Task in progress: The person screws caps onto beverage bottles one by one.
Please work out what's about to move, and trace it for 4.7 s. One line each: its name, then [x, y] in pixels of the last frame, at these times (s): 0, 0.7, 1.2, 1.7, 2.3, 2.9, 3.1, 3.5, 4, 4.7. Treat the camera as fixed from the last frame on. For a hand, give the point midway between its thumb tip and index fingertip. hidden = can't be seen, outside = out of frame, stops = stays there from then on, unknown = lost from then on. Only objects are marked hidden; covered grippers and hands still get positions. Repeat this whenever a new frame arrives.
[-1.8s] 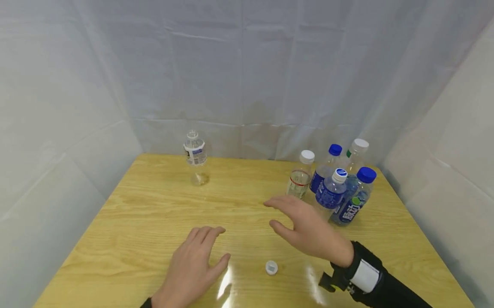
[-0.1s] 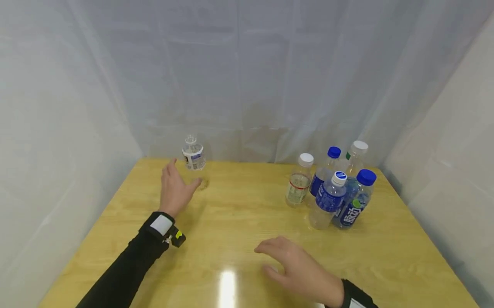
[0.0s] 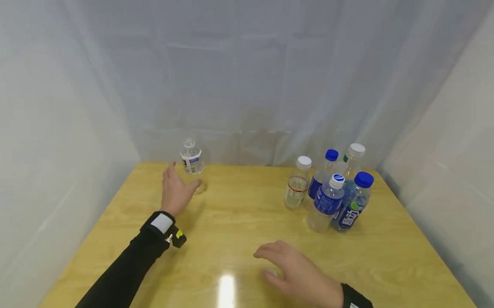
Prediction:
clear oolong tea bottle with white label: [193, 165] [193, 165] [191, 165] [194, 166] [197, 172] [205, 193] [210, 202] [217, 223] [219, 234] [222, 238]
left hand: [183, 169] [189, 167] [190, 170] [192, 170] [195, 177] [204, 194] [207, 203] [212, 221] [215, 234] [216, 239]
right hand: [251, 261] [254, 262] [254, 262] [255, 260] [255, 259] [256, 259] [256, 260] [256, 260] [255, 262] [256, 274]

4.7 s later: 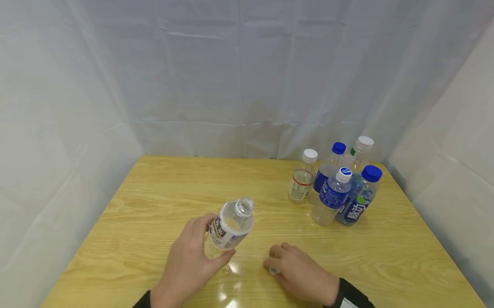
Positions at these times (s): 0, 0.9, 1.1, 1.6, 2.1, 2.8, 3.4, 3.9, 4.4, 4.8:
clear oolong tea bottle with white label: [227, 232] [235, 240] [236, 241] [243, 243] [244, 245] [245, 247] [245, 249] stops
white bottle cap: [275, 269] [284, 238] [286, 228] [280, 224] [280, 228] [280, 235] [282, 235] [282, 239] [288, 235] [286, 235]
left hand: [221, 233] [226, 242] [226, 244] [229, 246] [231, 248] [232, 249] stops
right hand: [261, 267] [272, 240] [277, 233] [271, 223] [269, 228] [271, 236] [273, 234] [275, 241] [276, 234] [275, 229]

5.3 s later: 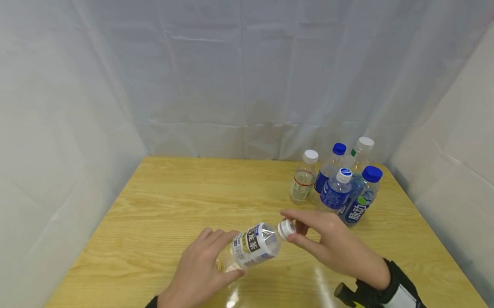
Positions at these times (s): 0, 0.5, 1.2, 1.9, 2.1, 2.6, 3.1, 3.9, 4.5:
white bottle cap: [287, 228] [288, 235] [287, 241] [286, 238] [288, 238] stops
right hand: [277, 225] [278, 232] [276, 238] [278, 235] [279, 237] [282, 234] [279, 239] [279, 238] [280, 234]

